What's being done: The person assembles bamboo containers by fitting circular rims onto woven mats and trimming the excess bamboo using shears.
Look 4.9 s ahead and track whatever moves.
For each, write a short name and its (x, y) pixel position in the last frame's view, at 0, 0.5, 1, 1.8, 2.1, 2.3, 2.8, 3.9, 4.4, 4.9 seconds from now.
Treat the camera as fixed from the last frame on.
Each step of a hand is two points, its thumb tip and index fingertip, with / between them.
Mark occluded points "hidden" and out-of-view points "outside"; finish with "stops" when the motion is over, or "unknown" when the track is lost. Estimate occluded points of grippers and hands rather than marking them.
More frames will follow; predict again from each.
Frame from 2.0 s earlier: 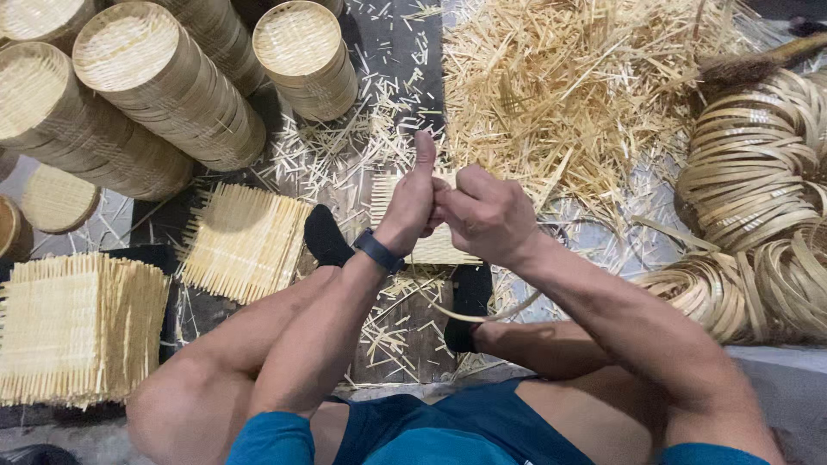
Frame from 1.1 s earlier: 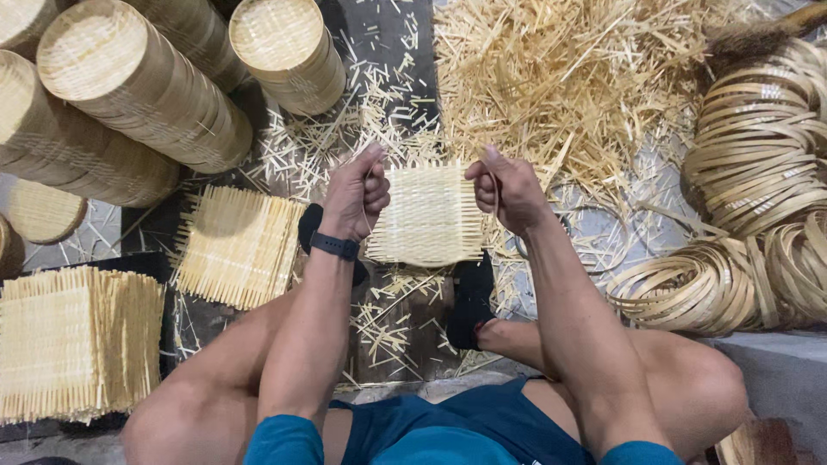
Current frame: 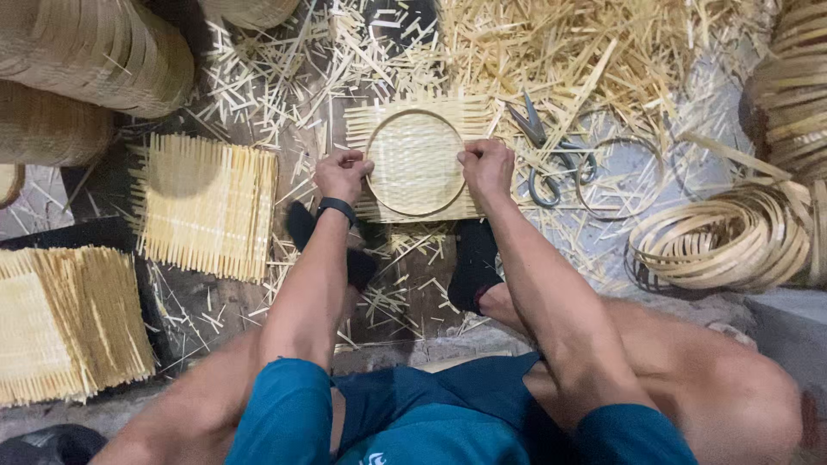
woven bamboo mat: (416, 159) (416, 159) (416, 159) (419, 172) (422, 177) (423, 169) (443, 185) hidden hidden hidden
metal shears: (548, 152) (548, 152) (548, 152) (548, 152) (548, 152) (548, 152) (548, 152) (514, 207) (475, 159) (468, 153)
round dark wooden mold: hidden hidden hidden (423, 205) (423, 205) (424, 205) (408, 166) (396, 152) stops
left hand: (368, 164)/(359, 157) (368, 166)/(361, 161) (366, 168)/(357, 162) (414, 108)/(414, 111) (413, 114)/(410, 125) (427, 129)/(416, 109) (403, 215)/(416, 197) (428, 181)/(402, 128) (418, 183)/(397, 130) (410, 194)/(411, 135)
right hand: (462, 154)/(468, 148) (459, 155)/(465, 146) (453, 172)/(473, 134) (419, 110)/(431, 105) (429, 109)/(441, 131) (454, 87)/(453, 105) (562, 170)/(574, 162) (499, 217)/(521, 212) (489, 160)/(502, 149) (477, 155)/(498, 142)

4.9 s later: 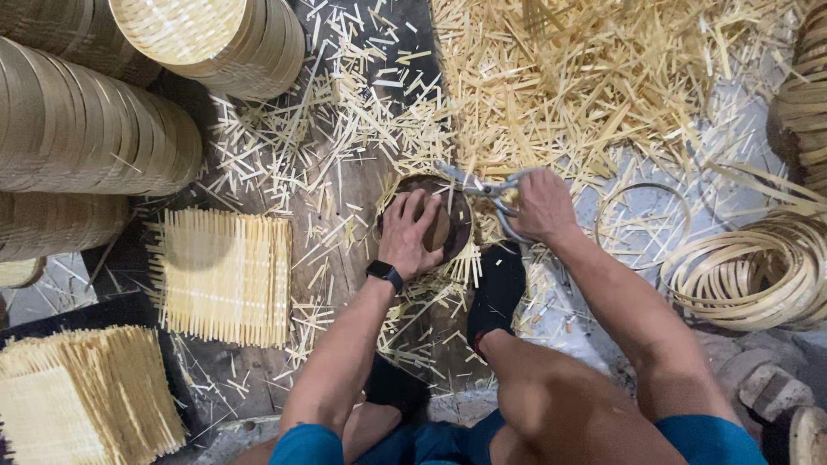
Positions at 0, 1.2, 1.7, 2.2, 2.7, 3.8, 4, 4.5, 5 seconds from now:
metal shears: (491, 192) (482, 187) (468, 185) (478, 189) (481, 183) (466, 188) (477, 195) (482, 192) (553, 183)
round dark wooden mold: (426, 220) (422, 219) (416, 221) (417, 219) (407, 214) (414, 226) (413, 226) (416, 235) (435, 246)
left hand: (438, 253)/(436, 196) (438, 250)/(437, 195) (445, 238)/(410, 188) (440, 252)/(436, 192) (444, 256)/(431, 195) (419, 270)/(442, 224) (422, 272)/(442, 235) (443, 271)/(437, 258) (435, 195)/(426, 192)
right hand: (504, 204)/(525, 187) (493, 199)/(517, 179) (481, 206)/(506, 178) (499, 203)/(514, 186) (496, 202)/(518, 184) (477, 202)/(504, 190) (494, 202)/(507, 193) (496, 204)/(516, 192) (489, 223)/(491, 213)

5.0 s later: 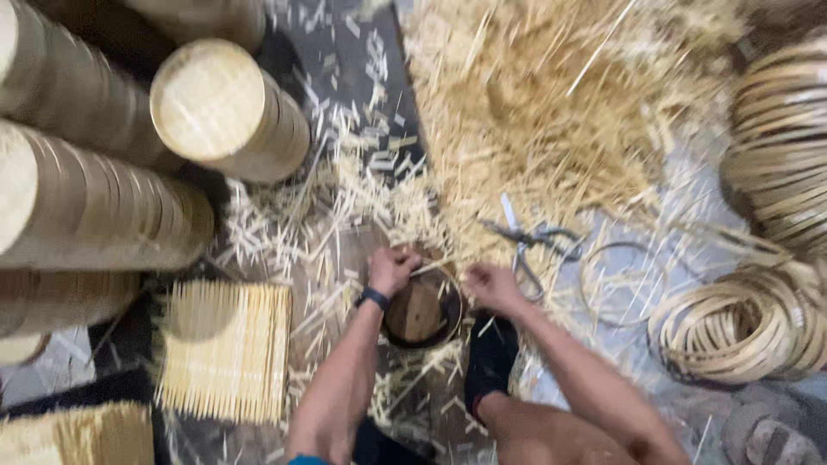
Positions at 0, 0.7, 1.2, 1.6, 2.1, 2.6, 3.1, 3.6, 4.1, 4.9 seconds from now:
woven bamboo mat: hidden hidden hidden hidden (451, 275) (374, 263) (405, 278) (405, 271) (390, 242) (177, 83)
round dark wooden mold: (421, 307) (422, 305) (420, 297) (421, 286) (445, 280) (462, 275) (447, 300) (426, 275) stops
left hand: (418, 260)/(410, 257) (386, 281)/(377, 293) (379, 294)/(380, 295) (416, 323)/(418, 332) (428, 280)/(419, 258) (316, 249)/(321, 260) (355, 246)/(356, 258) (460, 296)/(438, 270) (377, 296)/(391, 274) (213, 140)/(226, 125)
right hand: (470, 282)/(471, 273) (463, 301)/(469, 296) (466, 294)/(463, 287) (463, 300)/(463, 302) (437, 294)/(466, 268) (485, 276)/(478, 269) (474, 289)/(466, 304) (471, 288)/(464, 282) (467, 287)/(461, 281) (467, 280)/(461, 274)

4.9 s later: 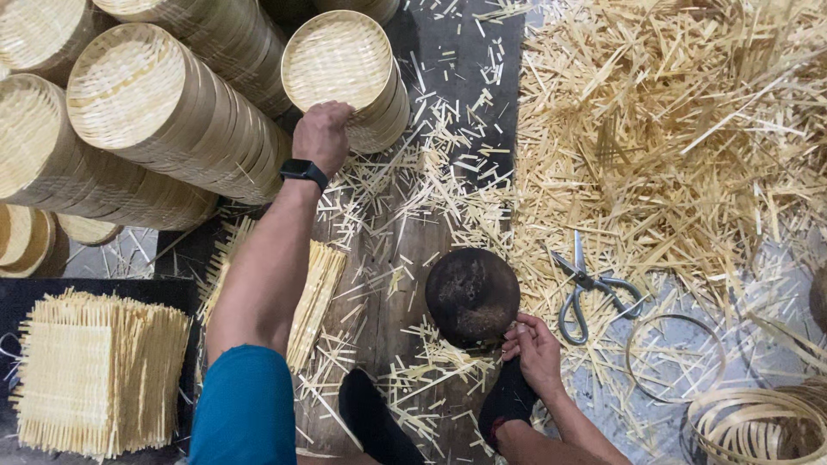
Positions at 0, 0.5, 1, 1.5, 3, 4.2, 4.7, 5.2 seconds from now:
woven bamboo mat: (337, 62) (334, 94) stops
woven bamboo mat: (300, 291) (300, 291) (260, 315) (487, 318) (498, 311) (472, 305) stops
bamboo rim strip: (675, 358) (675, 358) (675, 358) (675, 358) (685, 372) outside (411, 350) (470, 427)
left hand: (336, 119)/(351, 109) (332, 292)/(306, 281) (300, 321)/(282, 313) (455, 367)/(479, 348) (481, 368)/(505, 322) (464, 405)/outside (373, 350)/(402, 363) (434, 358)/(425, 383)
right hand: (520, 327)/(515, 318) (520, 327)/(515, 317) (522, 325)/(516, 318) (557, 317)/(529, 310) (664, 407)/(665, 408) outside (618, 393)/(560, 374) (550, 359)/(530, 381)

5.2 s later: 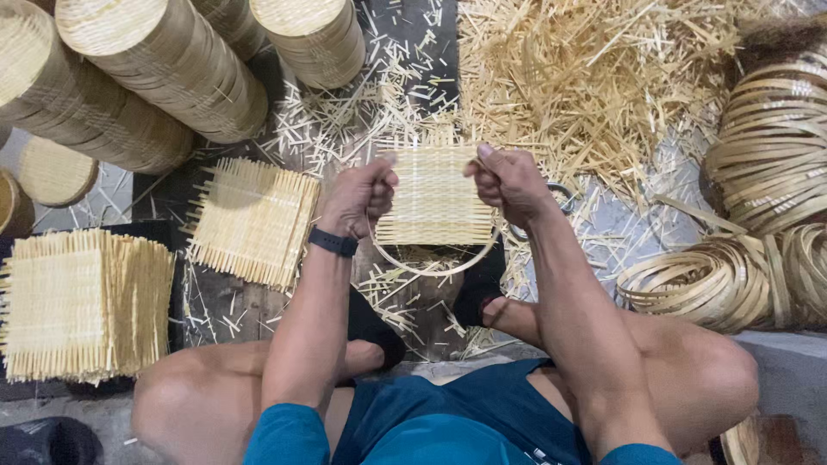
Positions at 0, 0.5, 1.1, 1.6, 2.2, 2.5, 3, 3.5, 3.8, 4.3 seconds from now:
woven bamboo mat: (435, 194) (435, 194) (435, 194) (435, 194) (435, 194) (435, 194) (446, 175) (446, 175) (436, 201) (434, 185)
bamboo rim strip: (433, 271) (436, 190) (438, 180) (436, 183) (431, 185) (430, 186) (443, 163) (444, 160) (440, 168) (444, 158)
left hand: (396, 163)/(391, 186) (374, 157)/(382, 163) (397, 191)/(389, 188) (390, 194)/(387, 188) (390, 198)/(385, 193) (391, 196)/(387, 191) (437, 151)/(436, 146) (433, 149)/(434, 145) (430, 148)/(432, 155) (443, 161)/(436, 150)
right hand: (483, 147)/(471, 175) (481, 171)/(480, 167) (471, 189)/(479, 179) (470, 190)/(477, 183) (470, 191)/(475, 186) (467, 192)/(472, 187) (415, 233)/(416, 195) (418, 226)/(416, 190) (441, 155)/(445, 156) (520, 140)/(530, 152)

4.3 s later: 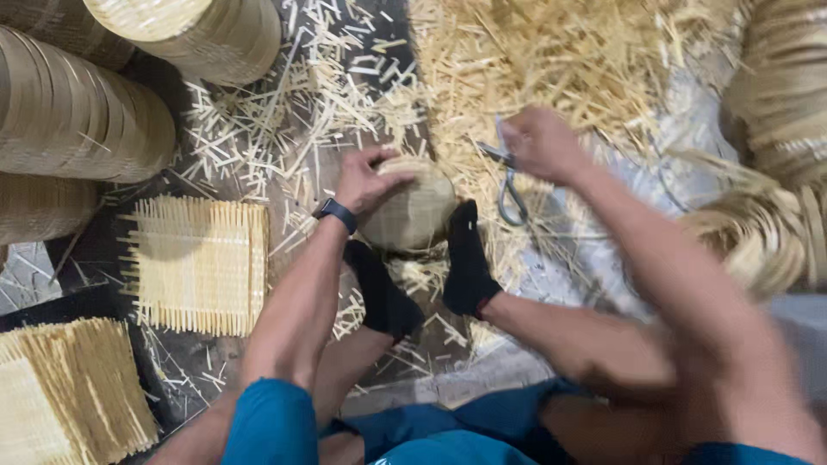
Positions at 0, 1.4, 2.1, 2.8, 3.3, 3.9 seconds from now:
woven bamboo mat: (408, 204) (415, 169) (415, 168) (412, 159) (415, 167) (413, 169)
metal shears: (510, 174) (487, 212) (523, 217) (488, 203) (490, 185) (491, 192)
round dark wooden mold: (411, 248) (395, 202) (392, 200) (407, 197) (413, 203) (416, 210)
left hand: (411, 179)/(400, 161) (427, 199)/(363, 174) (423, 212)/(380, 166) (447, 213)/(380, 178) (454, 222)/(397, 176) (443, 252)/(419, 180)
right hand: (504, 133)/(519, 142) (468, 247)/(483, 235) (516, 238)/(534, 224) (494, 217)/(517, 209) (500, 205)/(522, 184) (503, 202)/(522, 199)

